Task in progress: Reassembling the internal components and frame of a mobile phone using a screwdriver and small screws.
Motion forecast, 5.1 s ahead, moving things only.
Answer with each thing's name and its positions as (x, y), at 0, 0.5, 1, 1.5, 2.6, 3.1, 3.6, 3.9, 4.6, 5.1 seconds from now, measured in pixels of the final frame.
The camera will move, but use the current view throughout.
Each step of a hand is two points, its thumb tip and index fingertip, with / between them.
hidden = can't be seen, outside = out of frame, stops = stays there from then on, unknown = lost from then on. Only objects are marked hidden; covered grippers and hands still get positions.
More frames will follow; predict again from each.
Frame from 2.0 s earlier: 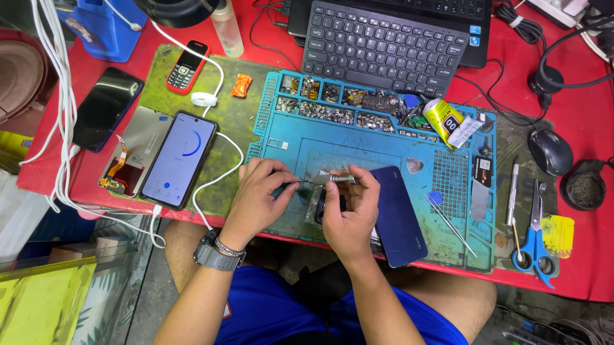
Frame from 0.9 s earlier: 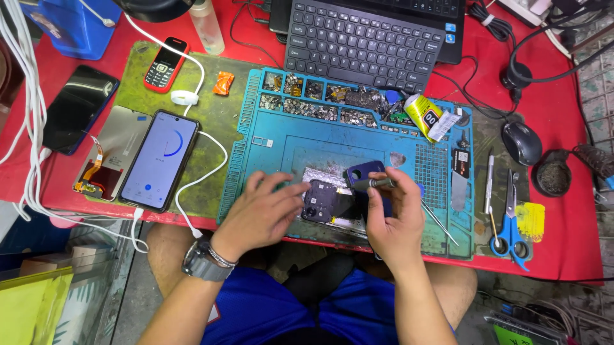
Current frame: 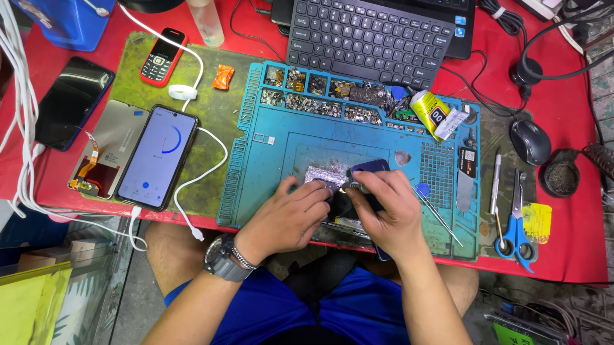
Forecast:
small precision screwdriver: (349, 187) (352, 176) (349, 179) (350, 182) (342, 198) (360, 198) (354, 201) (348, 201) (351, 201) (364, 195)
left hand: (328, 216)/(321, 214) (331, 215)/(328, 211) (325, 211)/(323, 208) (326, 209)/(323, 207) (322, 204)/(321, 202) (329, 219)/(330, 194) (330, 220)/(330, 193) (289, 182)/(294, 172) (291, 179)/(288, 180) (311, 195)/(304, 193)
right hand: (349, 189)/(353, 174) (357, 178)/(354, 160) (350, 180)/(346, 165) (353, 185)/(342, 167) (338, 202)/(349, 178) (364, 203)/(372, 179) (348, 207)/(348, 190) (347, 207)/(340, 199) (352, 207)/(340, 196) (362, 201)/(372, 177)

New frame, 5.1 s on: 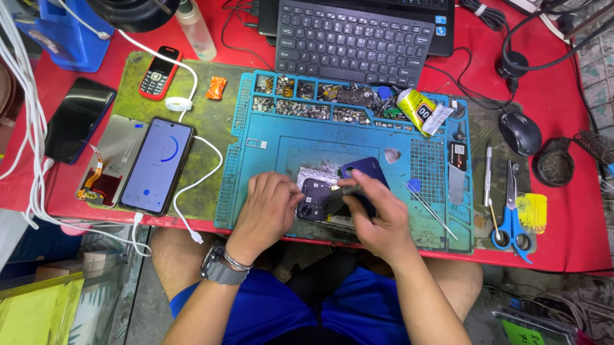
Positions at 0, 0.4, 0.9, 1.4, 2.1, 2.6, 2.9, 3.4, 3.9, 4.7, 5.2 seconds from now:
small precision screwdriver: (347, 190) (321, 193) (317, 193) (317, 192) (340, 207) (333, 216) (327, 210) (322, 211) (325, 214) (329, 209) (318, 187)
left hand: (301, 195)/(294, 193) (305, 199)/(299, 196) (304, 200)/(300, 195) (302, 198)/(300, 196) (306, 209)/(318, 217) (305, 207)/(316, 218) (304, 208)/(315, 218) (301, 209)/(312, 220) (274, 179)/(280, 170) (274, 184)/(272, 186) (294, 189)/(293, 187)
right hand: (347, 196)/(353, 172) (324, 198)/(330, 171) (317, 200)/(318, 177) (319, 198)/(318, 174) (344, 213)/(347, 187) (334, 220)/(330, 211) (331, 221)/(322, 217) (326, 223)/(316, 218) (332, 223)/(319, 218) (333, 220)/(323, 207) (317, 194)/(326, 170)

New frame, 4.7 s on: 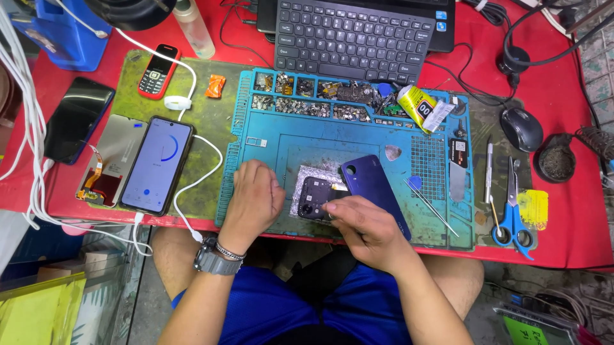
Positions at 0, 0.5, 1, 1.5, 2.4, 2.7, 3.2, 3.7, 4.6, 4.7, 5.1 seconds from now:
small precision screwdriver: (328, 208) (317, 186) (300, 189) (296, 189) (325, 171) (320, 172) (312, 174) (307, 172) (321, 165) (317, 169) (302, 179)
left hand: (273, 183)/(271, 186) (293, 188)/(292, 186) (293, 191)/(291, 187) (285, 189)/(290, 186) (280, 177)/(279, 176) (279, 180)/(282, 175) (282, 180)/(281, 179) (278, 179)/(277, 179) (290, 185)/(288, 183) (289, 185)/(290, 181) (296, 192)/(290, 185)
right hand: (332, 219)/(322, 206) (316, 192)/(325, 169) (306, 195)/(304, 178) (303, 194)/(292, 184) (330, 174)/(328, 156) (325, 176)/(323, 155) (315, 179)/(307, 163) (310, 174)/(298, 159) (322, 173)/(320, 148) (320, 176)/(319, 149) (306, 184)/(299, 161)

